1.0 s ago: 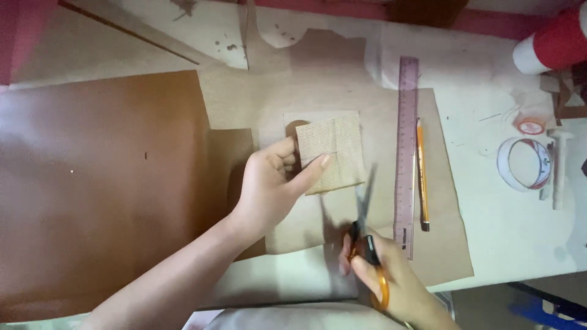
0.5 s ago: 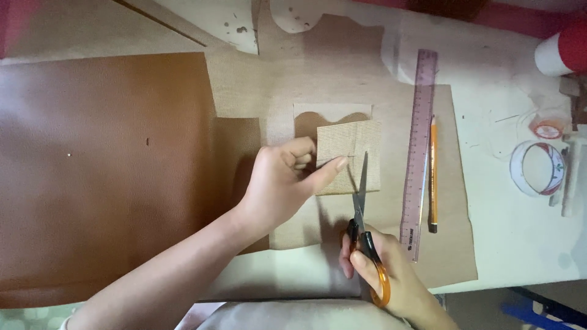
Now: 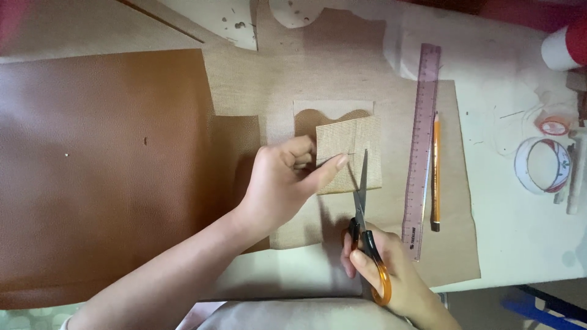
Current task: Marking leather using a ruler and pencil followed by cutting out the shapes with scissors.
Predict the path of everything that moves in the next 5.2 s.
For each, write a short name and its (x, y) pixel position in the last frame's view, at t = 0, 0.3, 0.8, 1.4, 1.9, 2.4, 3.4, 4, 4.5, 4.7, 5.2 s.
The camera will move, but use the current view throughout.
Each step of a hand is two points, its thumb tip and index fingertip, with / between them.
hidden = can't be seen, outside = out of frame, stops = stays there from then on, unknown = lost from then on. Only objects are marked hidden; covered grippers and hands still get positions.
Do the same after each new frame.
orange-handled scissors: (362, 225) (361, 224) (359, 221) (355, 220) (353, 222) (356, 214) (363, 203) (432, 175) (452, 187) (395, 209) (353, 234)
small leather piece with beige woven backing: (349, 156) (349, 158) (345, 156) (341, 154) (337, 156) (342, 171) (342, 181) (347, 165) (354, 166) (339, 147) (338, 151)
left hand: (343, 161)/(300, 177) (343, 162)/(293, 176) (342, 162)/(306, 180) (339, 159)/(338, 161) (336, 154)/(342, 144) (344, 165)/(314, 180) (349, 176)/(346, 179) (347, 165)/(352, 154) (365, 185)/(361, 167) (348, 171)/(349, 159) (348, 174)/(328, 177)
right hand: (351, 251)/(345, 258) (349, 247)/(350, 264) (349, 247)/(358, 271) (344, 246)/(350, 259) (342, 246)/(355, 264) (349, 237)/(355, 266) (348, 227)/(353, 251) (373, 201)/(387, 202) (371, 197)/(394, 192) (371, 214)/(372, 242) (347, 263)/(333, 266)

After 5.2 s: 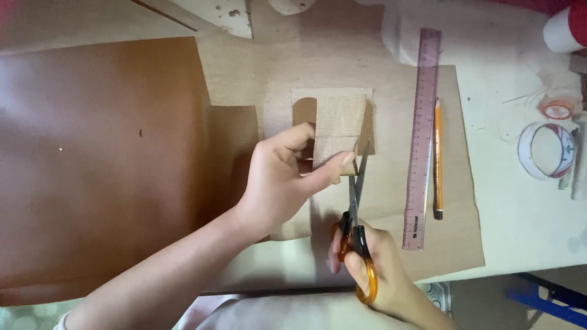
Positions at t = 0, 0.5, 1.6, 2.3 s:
orange-handled scissors: (355, 221) (357, 214) (355, 207) (356, 204)
left hand: (349, 159)/(328, 163) (348, 159)/(309, 167) (348, 157)/(335, 155) (353, 162)/(347, 153)
right hand: (349, 250)/(336, 255) (354, 247)/(340, 250) (351, 237)/(345, 256) (352, 235)/(344, 255)

